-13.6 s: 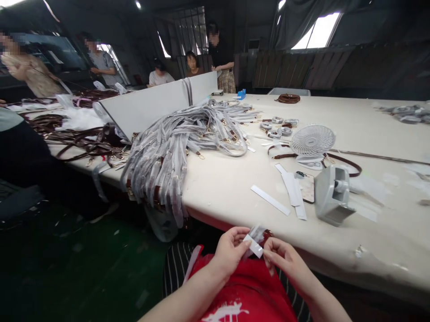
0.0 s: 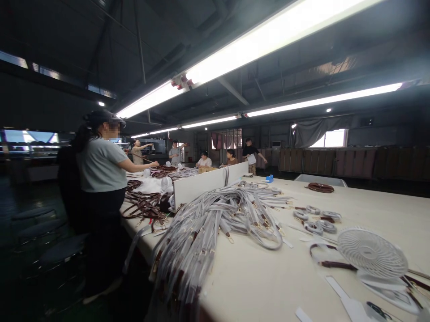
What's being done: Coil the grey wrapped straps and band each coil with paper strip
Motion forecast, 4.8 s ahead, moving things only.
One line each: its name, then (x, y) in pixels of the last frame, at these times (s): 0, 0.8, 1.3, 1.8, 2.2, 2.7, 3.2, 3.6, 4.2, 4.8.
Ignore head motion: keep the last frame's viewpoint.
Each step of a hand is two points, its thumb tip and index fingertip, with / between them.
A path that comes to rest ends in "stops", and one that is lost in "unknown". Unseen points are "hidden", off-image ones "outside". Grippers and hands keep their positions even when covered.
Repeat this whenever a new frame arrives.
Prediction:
grey wrapped strap: hidden hidden hidden outside outside outside outside (212, 311) outside outside

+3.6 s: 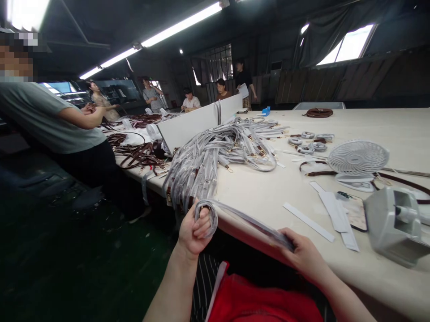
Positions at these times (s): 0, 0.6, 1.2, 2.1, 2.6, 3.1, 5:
grey wrapped strap: (218, 217) (237, 226) (263, 257) (265, 232) (262, 249) (265, 231) hidden
left hand: (200, 202)/(201, 215) (226, 209)/(227, 204) (267, 244)/(261, 274) (245, 208)/(256, 219) (268, 244)/(267, 227) (255, 222)/(257, 222) unknown
right hand: (274, 244)/(273, 242) (264, 258)/(261, 247) (275, 250)/(278, 266) (268, 227)/(262, 228) (266, 244)/(263, 244) (269, 230)/(261, 229) unknown

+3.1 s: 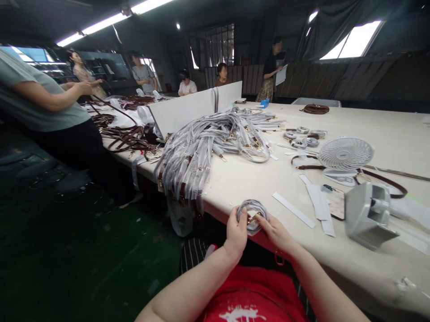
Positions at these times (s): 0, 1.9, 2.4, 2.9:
grey wrapped strap: (253, 216) hidden hidden (256, 274)

